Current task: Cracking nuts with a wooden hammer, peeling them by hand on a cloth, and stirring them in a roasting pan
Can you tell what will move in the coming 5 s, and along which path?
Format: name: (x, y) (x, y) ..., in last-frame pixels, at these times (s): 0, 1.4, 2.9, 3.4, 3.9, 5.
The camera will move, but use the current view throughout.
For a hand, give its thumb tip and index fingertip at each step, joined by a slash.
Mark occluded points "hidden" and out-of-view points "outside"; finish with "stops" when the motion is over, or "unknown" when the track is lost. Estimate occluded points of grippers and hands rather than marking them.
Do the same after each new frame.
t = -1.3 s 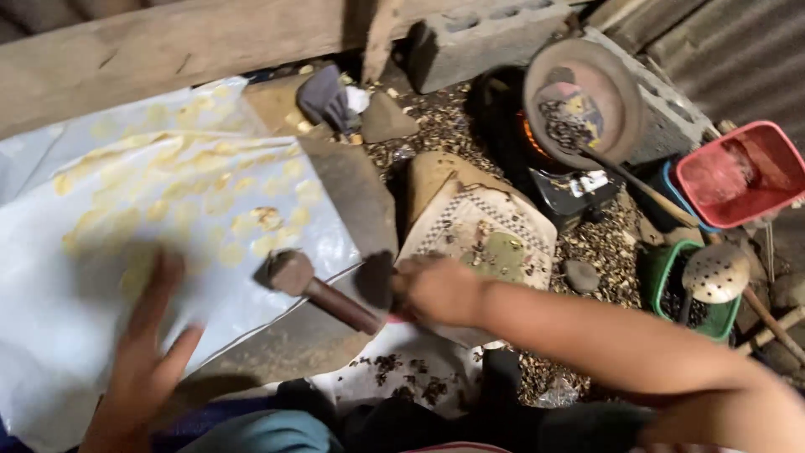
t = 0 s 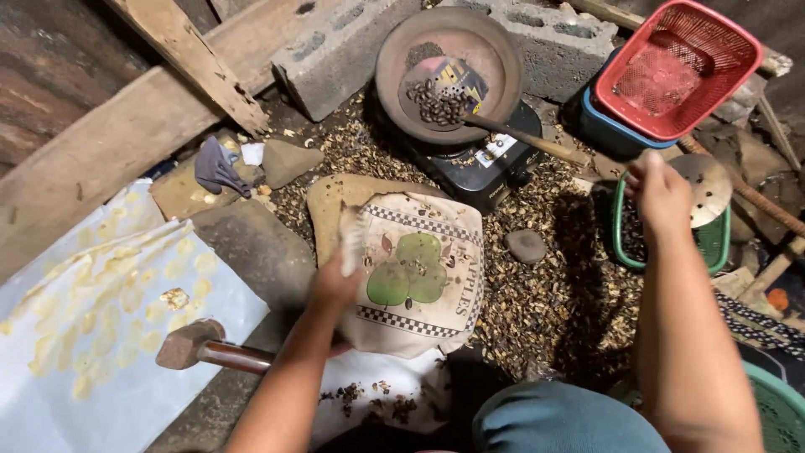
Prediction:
small round grey stone: (526, 245) (526, 245) (526, 245) (523, 243) (521, 239) (404, 253)
left hand: (363, 270)/(346, 250) (391, 297)/(389, 294) (366, 247)/(357, 228) (399, 261)/(402, 260) (388, 278)/(386, 268) (390, 268)/(386, 260)
right hand: (655, 157)/(636, 166) (524, 180)/(534, 182) (445, 79)/(436, 87) (498, 248)/(504, 225) (519, 228)/(520, 221) (408, 268)/(410, 240)

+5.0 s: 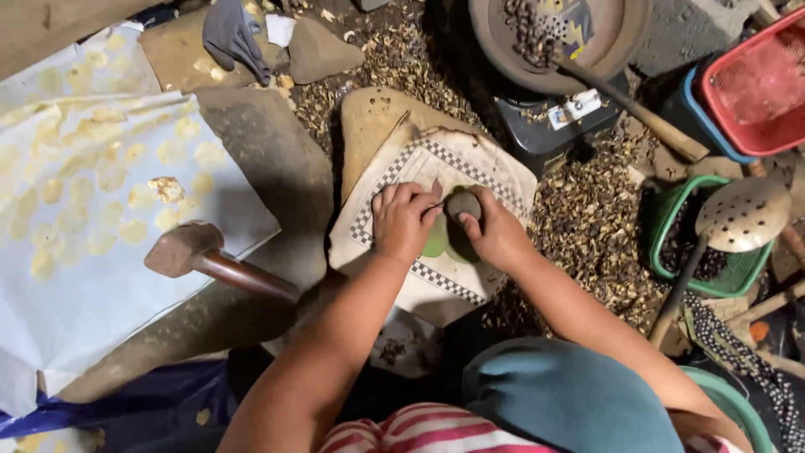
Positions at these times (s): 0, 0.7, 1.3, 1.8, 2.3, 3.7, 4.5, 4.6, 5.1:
small round grey stone: (463, 206) (465, 223) (463, 195) (444, 211) (452, 194) (424, 228) (432, 216) (434, 220) (447, 200)
left hand: (437, 218)/(436, 209) (426, 221)/(426, 205) (419, 215)/(419, 203) (426, 220)/(423, 207) (415, 216)/(416, 200) (410, 225)/(407, 212) (404, 227)/(405, 213) (404, 225)/(403, 211) (422, 222)/(417, 209)
right hand: (462, 223)/(469, 195) (467, 238)/(469, 207) (463, 207)/(469, 183) (450, 233)/(449, 198) (454, 212)/(460, 185) (429, 237)/(430, 207) (442, 236)/(442, 203) (442, 241)/(443, 206) (453, 222)/(452, 189)

